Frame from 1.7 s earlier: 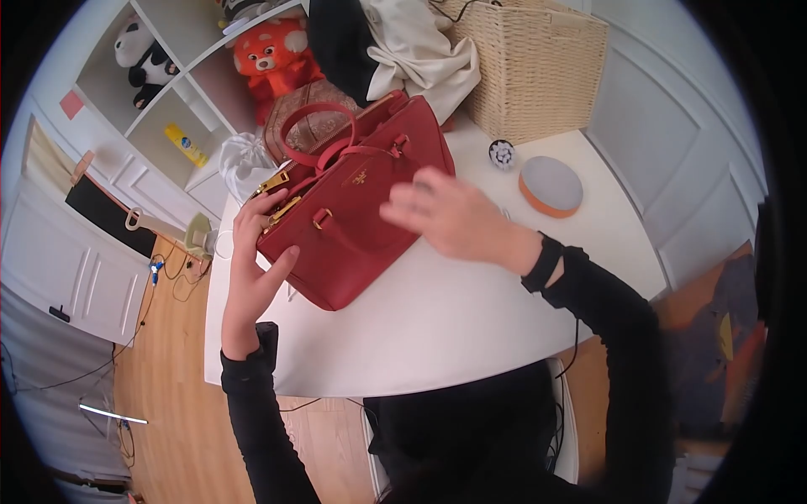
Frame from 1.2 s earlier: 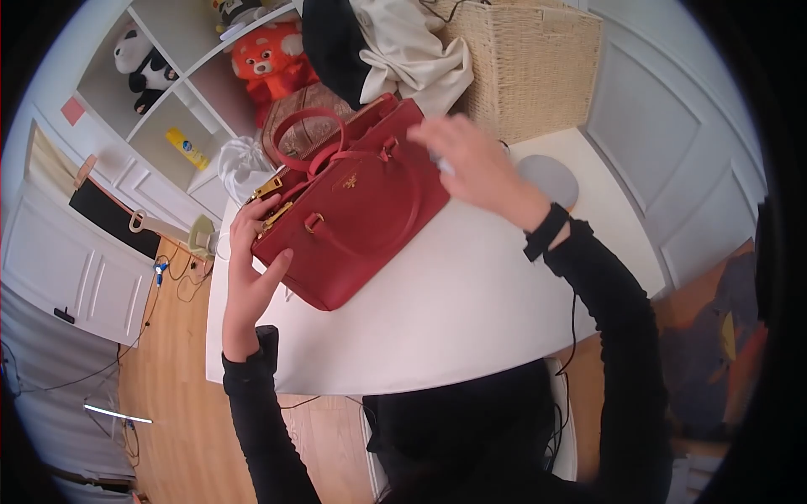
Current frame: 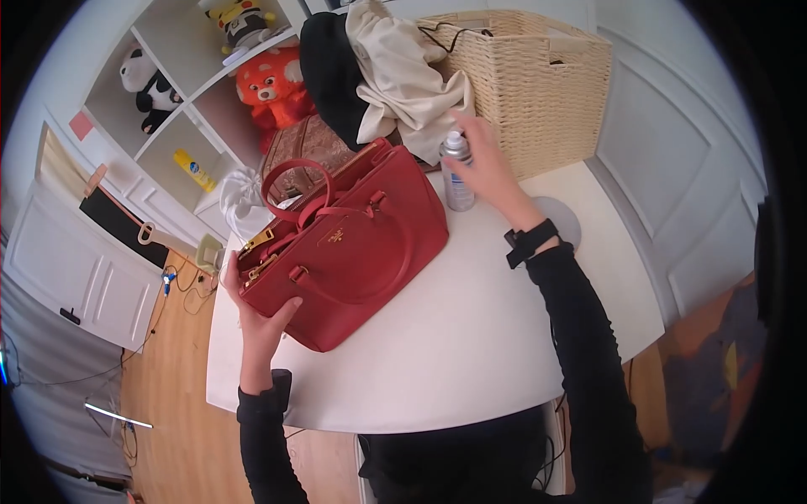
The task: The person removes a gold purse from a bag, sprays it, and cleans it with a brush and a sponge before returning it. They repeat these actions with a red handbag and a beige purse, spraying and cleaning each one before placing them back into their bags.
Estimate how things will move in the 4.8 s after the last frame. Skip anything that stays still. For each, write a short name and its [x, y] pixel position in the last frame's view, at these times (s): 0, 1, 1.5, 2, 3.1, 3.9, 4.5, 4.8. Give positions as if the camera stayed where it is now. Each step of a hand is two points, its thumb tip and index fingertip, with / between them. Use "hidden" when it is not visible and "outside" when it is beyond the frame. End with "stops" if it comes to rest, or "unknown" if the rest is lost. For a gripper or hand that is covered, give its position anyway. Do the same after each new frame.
red leather handbag: [347, 248] [397, 298] [395, 297] [398, 288] [408, 244] [415, 245] [411, 240] [412, 238]
round black brush with white bristles: [486, 191] [486, 191] [502, 182] [523, 171] [545, 232] [554, 239] [511, 257] [492, 275]
left hand: [297, 298]/[244, 256] [315, 337]/[296, 279] [314, 334]/[300, 287] [318, 309]/[295, 267] [334, 239]/[322, 212] [334, 244]/[325, 217] [332, 233]/[328, 212] [332, 229]/[329, 211]
right hand: [449, 158]/[452, 125] [475, 157]/[469, 145] [475, 185]/[473, 178] [505, 167]/[516, 138] [544, 208]/[541, 205] [558, 244]/[569, 227] [507, 273]/[512, 237] [475, 299]/[495, 260]

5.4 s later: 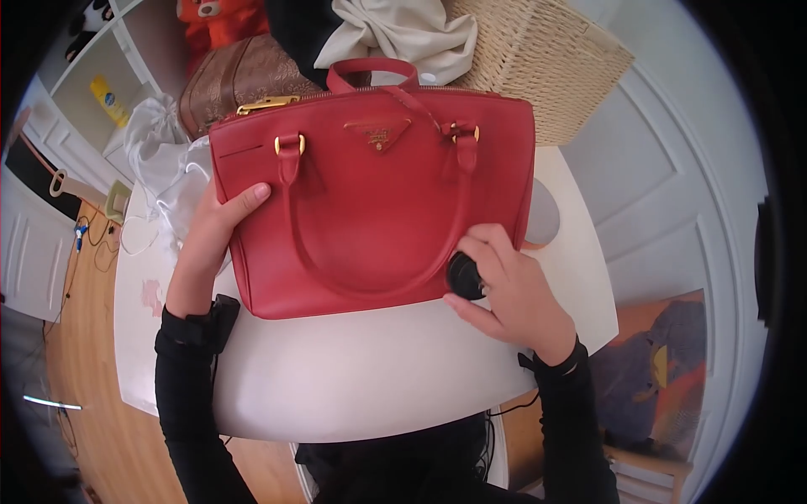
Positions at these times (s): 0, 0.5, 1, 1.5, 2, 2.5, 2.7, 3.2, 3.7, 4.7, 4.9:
red leather handbag: [375, 202] [374, 201] [373, 203] [371, 204] [362, 205] [359, 208] [357, 209] [356, 208] [361, 210] [356, 216] [355, 214]
round black brush with white bristles: [467, 275] [516, 218] [504, 228] [480, 252] [498, 184] [509, 90] [488, 85] [483, 218] [425, 273] [426, 170] [383, 234]
right hand: [448, 299]/[456, 248] [491, 253]/[505, 200] [484, 258]/[518, 205] [466, 265]/[480, 229] [488, 188]/[504, 155] [493, 85]/[502, 66] [471, 74]/[479, 63] [471, 230]/[483, 193] [419, 291]/[430, 249] [405, 201]/[423, 154] [381, 258]/[378, 215]

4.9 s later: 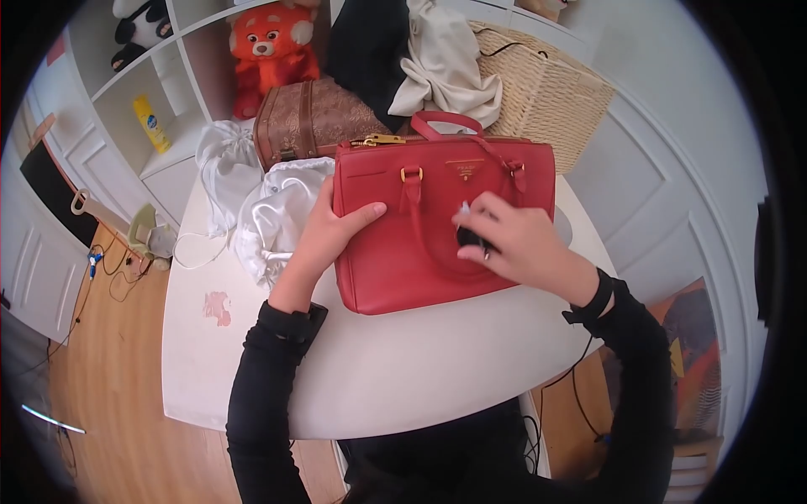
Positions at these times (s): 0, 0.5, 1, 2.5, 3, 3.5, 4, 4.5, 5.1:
round black brush with white bristles: [470, 232] [462, 202] [440, 184] [369, 243] [531, 262] [484, 235] hidden hidden hidden
round gray and orange sponge: [561, 228] [561, 228] [561, 228] [561, 228] [561, 228] [561, 228] [561, 228] [550, 218] [566, 267]
left hand: [383, 204]/[360, 175] [383, 204]/[358, 174] [381, 199]/[359, 173] [361, 192]/[359, 170] [364, 183]/[355, 165] [361, 186]/[354, 170] [360, 201]/[347, 175] [337, 207]/[333, 191] [343, 195]/[339, 186]
right hand: [468, 249]/[467, 219] [450, 214]/[457, 190] [434, 203]/[440, 181] [374, 287]/[370, 256] [522, 280]/[531, 253] [477, 257]/[478, 227] [518, 183]/[514, 167] [527, 246]/[534, 204] [545, 302]/[558, 258]

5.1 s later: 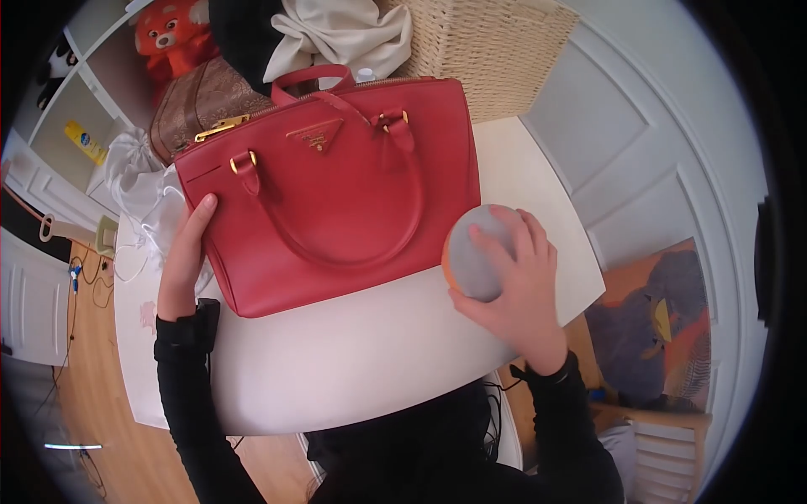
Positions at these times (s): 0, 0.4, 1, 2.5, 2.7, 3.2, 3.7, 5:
red leather handbag: [334, 195] [334, 185] [332, 203] [316, 210] [321, 211] [338, 230] [341, 227] [260, 323]
round gray and orange sponge: [485, 253] [316, 297] [409, 292] [137, 290] [164, 273] [476, 350] [530, 181] [362, 431]
left hand: [208, 195]/[219, 179] [210, 194]/[223, 176] [220, 212]/[223, 177] [206, 206]/[214, 166] [194, 199]/[218, 167] [204, 239]/[217, 188] [233, 263]/[222, 223] [255, 450]/[159, 318]
right hand: [469, 290]/[482, 235] [314, 347]/[296, 293] [397, 331]/[399, 285] [234, 302]/[186, 231] [236, 297]/[191, 227] [469, 399]/[455, 335] [468, 150]/[429, 151] [397, 450]/[318, 412]

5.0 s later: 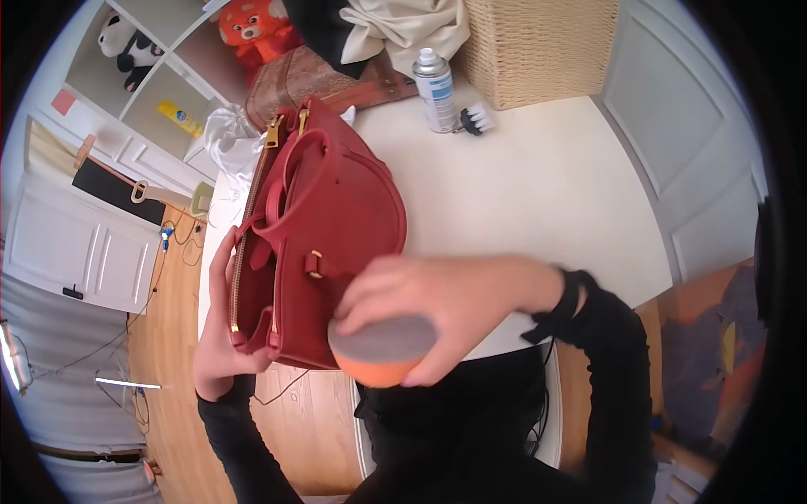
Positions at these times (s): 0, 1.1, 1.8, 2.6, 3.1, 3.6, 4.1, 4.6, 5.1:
red leather handbag: [318, 239] [298, 254] [297, 248] [314, 244] [387, 192] [406, 172] [431, 157] [429, 148] [361, 110]
round gray and orange sponge: [382, 349] [390, 215] [370, 259] [547, 163] hidden hidden hidden hidden hidden
large white satin dust bag: [249, 174] [249, 174] [249, 174] [249, 174] [249, 174] [249, 174] [299, 144] [263, 182] [248, 205]
left hand: [284, 347]/[237, 227] [263, 350]/[230, 230] [262, 351]/[227, 235] [319, 381]/[292, 286] [471, 321]/[406, 217] [242, 200]/[227, 187] [322, 159]/[315, 128] [247, 200]/[245, 187] [226, 192]/[238, 189]
right hand: [406, 373]/[345, 318] [388, 237]/[373, 198] [385, 303]/[356, 239] [532, 170]/[533, 138] [488, 299]/[436, 135] [474, 212]/[527, 91] [506, 162]/[521, 115] [530, 135]/[532, 102] [491, 82]/[487, 41]

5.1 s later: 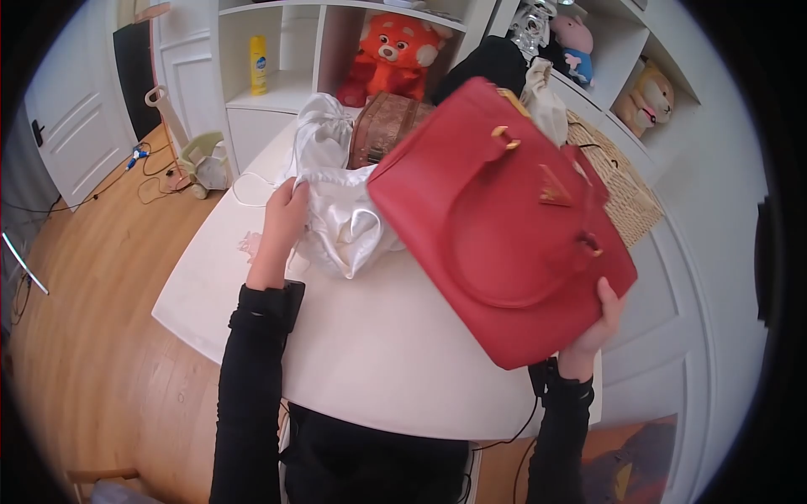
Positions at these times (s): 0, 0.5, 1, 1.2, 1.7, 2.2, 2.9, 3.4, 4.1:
red leather handbag: [507, 227] [418, 251] [475, 269] [496, 251] [521, 256] [484, 253] [343, 249] [346, 273] [467, 283]
large white satin dust bag: [343, 220] [293, 203] [428, 183] [555, 198] [472, 230] [480, 277] [511, 263] [425, 190] [405, 223]
left hand: [304, 183]/[311, 187] [296, 159]/[308, 146] [438, 242]/[473, 223] [397, 244]/[419, 216] [470, 394]/[463, 383] [489, 329]/[502, 338] [361, 326]/[315, 269] [310, 337]/[296, 299] [312, 308]/[312, 291]
right hand: [607, 280]/[608, 248] [480, 305]/[513, 254] [526, 263]/[536, 224] [558, 238]/[563, 215] [574, 228]/[570, 222] [516, 284]/[513, 239] [411, 323]/[385, 272] [372, 262]/[322, 251] [550, 268]/[549, 232]

